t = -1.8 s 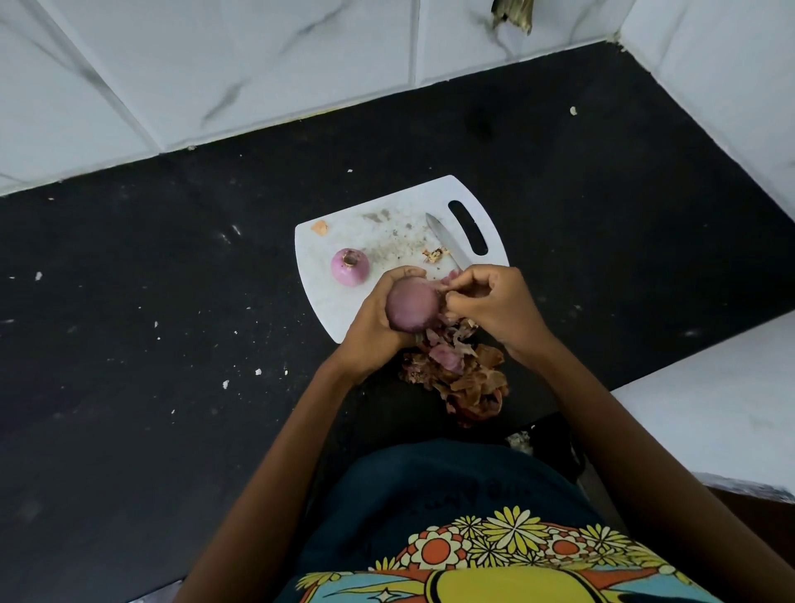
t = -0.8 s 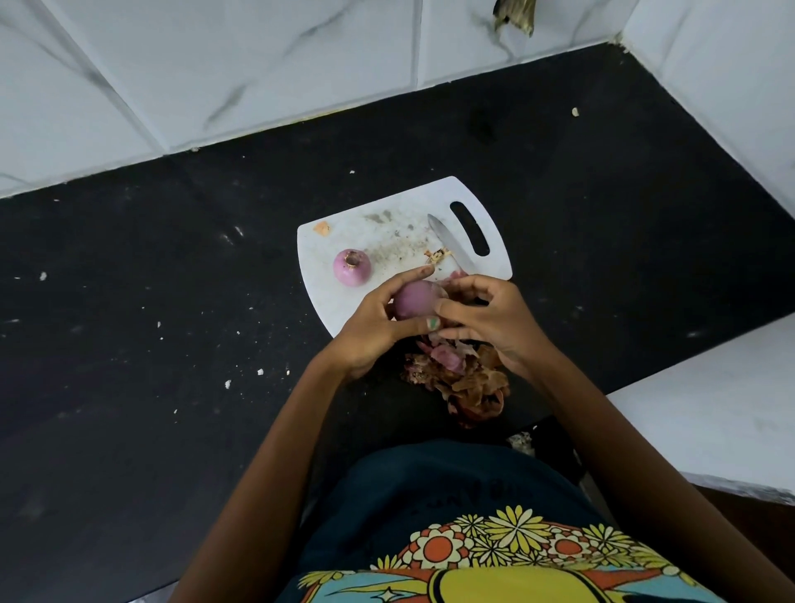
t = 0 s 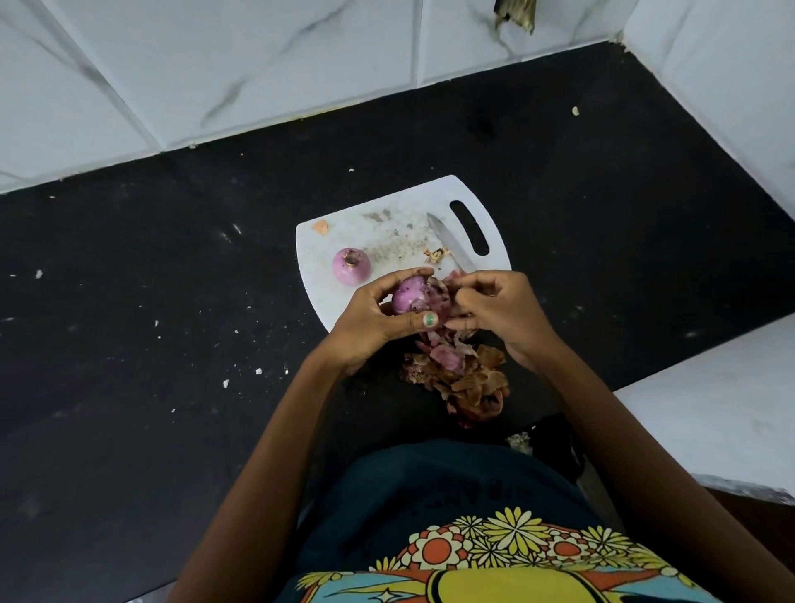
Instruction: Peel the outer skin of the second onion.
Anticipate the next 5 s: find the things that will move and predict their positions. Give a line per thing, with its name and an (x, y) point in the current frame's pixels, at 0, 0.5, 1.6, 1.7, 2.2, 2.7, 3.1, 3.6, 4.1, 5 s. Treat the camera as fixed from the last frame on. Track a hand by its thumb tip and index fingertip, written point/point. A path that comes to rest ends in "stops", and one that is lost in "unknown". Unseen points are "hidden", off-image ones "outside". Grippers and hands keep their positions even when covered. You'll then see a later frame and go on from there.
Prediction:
left hand: (437, 322)/(435, 275) (437, 326)/(435, 279) (436, 328)/(433, 279) (434, 329)/(431, 277) (428, 322)/(422, 273) (435, 326)/(418, 276) (436, 327)/(418, 278) (432, 324)/(412, 278) (430, 318)/(410, 274) (437, 309)/(404, 271)
right hand: (452, 294)/(445, 287) (443, 304)/(440, 291) (430, 294)/(431, 268) (446, 282)/(441, 270) (465, 300)/(463, 288) (426, 303)/(432, 287) (447, 309)/(437, 287) (433, 303)/(435, 288) (430, 291)/(439, 290) (427, 294)/(429, 290)

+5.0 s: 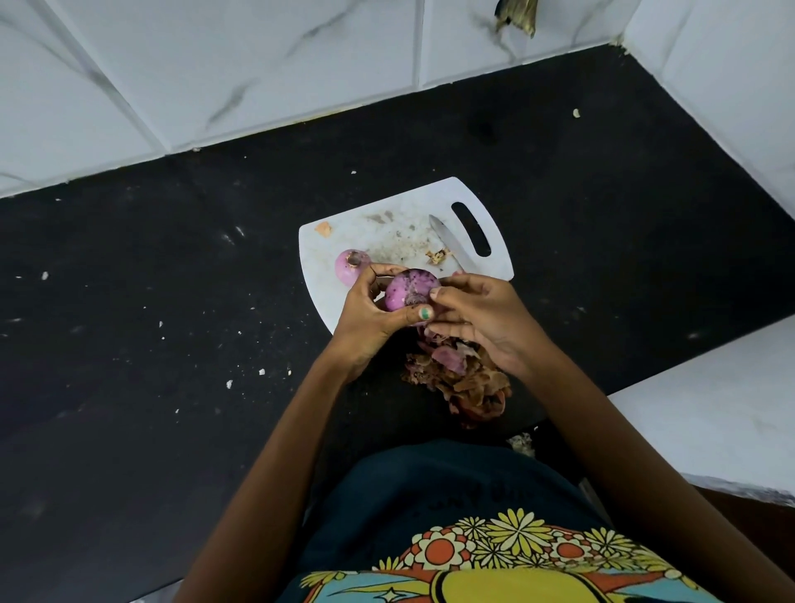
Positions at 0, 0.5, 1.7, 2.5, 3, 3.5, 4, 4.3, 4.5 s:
large red onion: (411, 293) (411, 291) (406, 297) (406, 298) (395, 291) (406, 292) (406, 293) (404, 292) (395, 284)
left hand: (439, 310)/(406, 272) (434, 305)/(402, 272) (419, 291)/(402, 281) (410, 289)/(399, 283) (385, 268)/(391, 280) (403, 277)/(400, 288) (409, 275)/(400, 281) (408, 277)/(400, 282) (376, 265)/(403, 272)
right hand: (429, 294)/(431, 291) (439, 299)/(434, 292) (419, 311)/(427, 286) (419, 302)/(432, 279) (441, 332)/(437, 332) (411, 299)/(423, 274) (443, 293)/(441, 292) (431, 297)/(433, 297) (457, 305)/(460, 308)

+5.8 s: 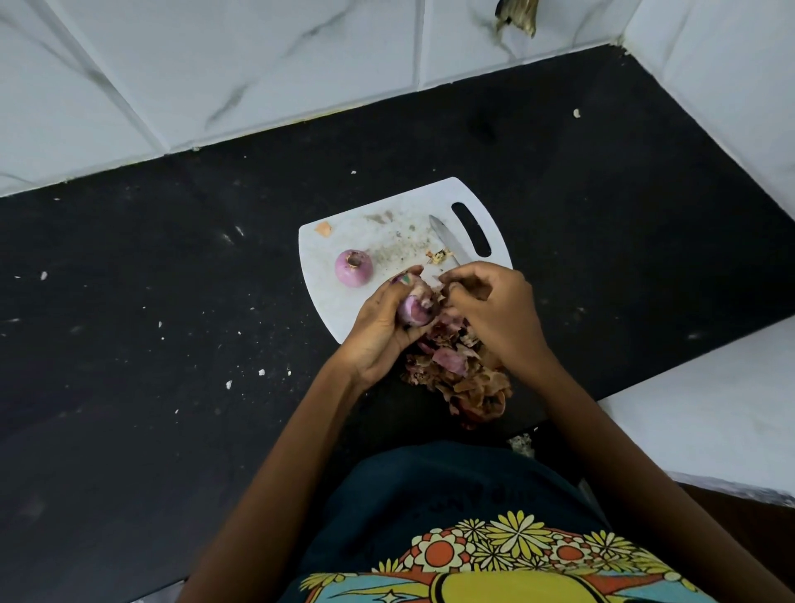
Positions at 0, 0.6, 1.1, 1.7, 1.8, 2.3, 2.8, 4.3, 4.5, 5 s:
left hand: (415, 283)/(427, 274) (408, 273)/(427, 272) (424, 286)/(423, 266) (428, 301)/(426, 265) (430, 303)/(427, 264) (428, 305)/(429, 264) (417, 296)/(427, 264) (405, 271)/(446, 295) (400, 272)/(444, 299) (404, 279)/(435, 299)
right hand: (454, 283)/(440, 276) (465, 288)/(469, 287) (426, 295)/(431, 278) (451, 281)/(449, 280) (431, 293)/(435, 284) (449, 304)/(440, 289) (448, 305)/(449, 292) (432, 284)/(433, 285) (433, 293)/(436, 286) (442, 292)/(441, 278)

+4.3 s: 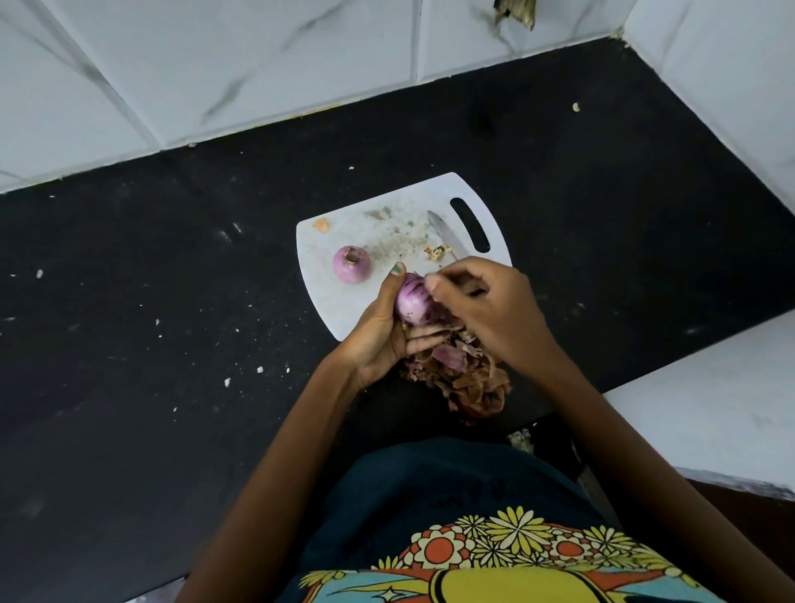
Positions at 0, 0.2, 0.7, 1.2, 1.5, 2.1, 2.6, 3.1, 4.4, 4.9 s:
large red onion: (417, 300) (414, 300) (414, 304) (413, 311) (409, 308) (406, 308) (407, 302) (415, 289) (400, 300) (401, 311)
left hand: (403, 267)/(445, 291) (398, 268)/(442, 295) (402, 275)/(434, 295) (411, 280)/(438, 297) (406, 275)/(437, 292) (400, 276)/(443, 294) (393, 270)/(445, 300) (397, 261)/(452, 287) (383, 263)/(443, 290) (396, 272)/(449, 301)
right hand: (431, 281)/(431, 281) (432, 289)/(434, 282) (441, 288)/(440, 274) (428, 304)/(426, 289) (420, 299)/(425, 289) (417, 308)/(421, 288) (456, 273)/(459, 298) (412, 301)/(426, 268) (405, 322)/(412, 285) (422, 307)/(419, 295)

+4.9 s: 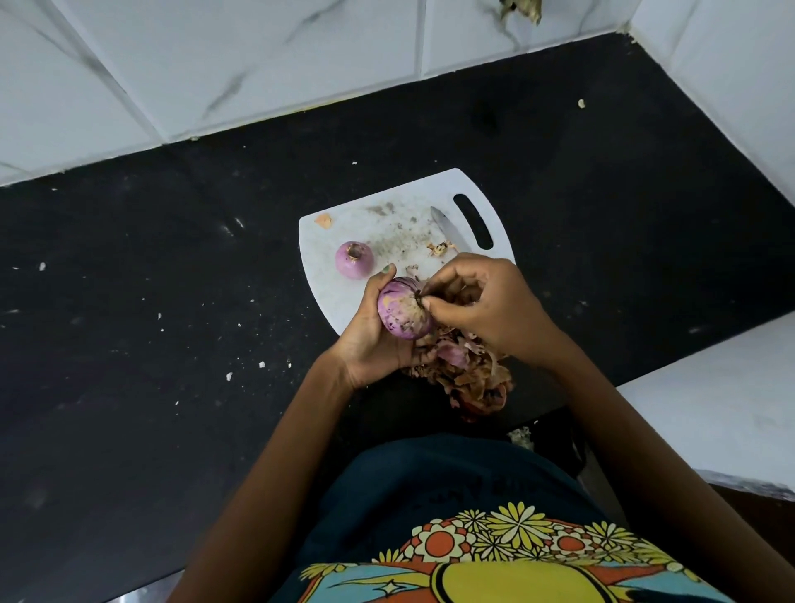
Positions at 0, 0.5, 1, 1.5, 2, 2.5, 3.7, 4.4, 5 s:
large red onion: (404, 307) (406, 304) (399, 297) (400, 296) (407, 296) (409, 298) (410, 294) (402, 288) (419, 295)
left hand: (399, 268)/(452, 297) (387, 258)/(440, 288) (383, 256)/(438, 273) (376, 261)/(438, 278) (384, 265)/(429, 276) (387, 265)/(425, 277) (386, 265)/(433, 279) (374, 258)/(423, 276) (441, 321)/(424, 247)
right hand: (424, 303)/(422, 291) (438, 293)/(436, 283) (424, 310)/(415, 276) (425, 308)/(432, 284) (427, 300)/(431, 289) (427, 304)/(428, 300) (426, 293)/(432, 289) (449, 315)/(447, 315) (436, 297)/(435, 279)

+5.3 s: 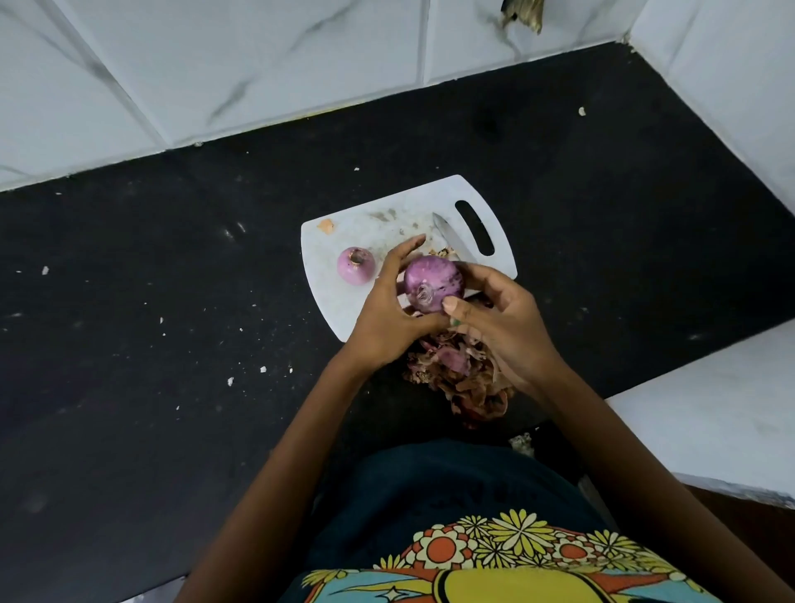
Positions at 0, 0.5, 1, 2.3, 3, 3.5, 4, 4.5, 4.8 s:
left hand: (451, 318)/(428, 245) (462, 323)/(441, 275) (458, 289)/(447, 251) (433, 273)/(438, 274) (433, 272)/(428, 269) (424, 265)/(430, 269) (460, 294)/(435, 261) (455, 299)/(458, 251) (431, 287)/(441, 255)
right hand: (442, 304)/(448, 268) (471, 276)/(469, 281) (467, 276)/(451, 275) (462, 277)/(458, 272) (448, 292)/(443, 285) (471, 302)/(458, 289) (469, 284)/(456, 278) (465, 288)/(447, 261) (471, 293)/(456, 259)

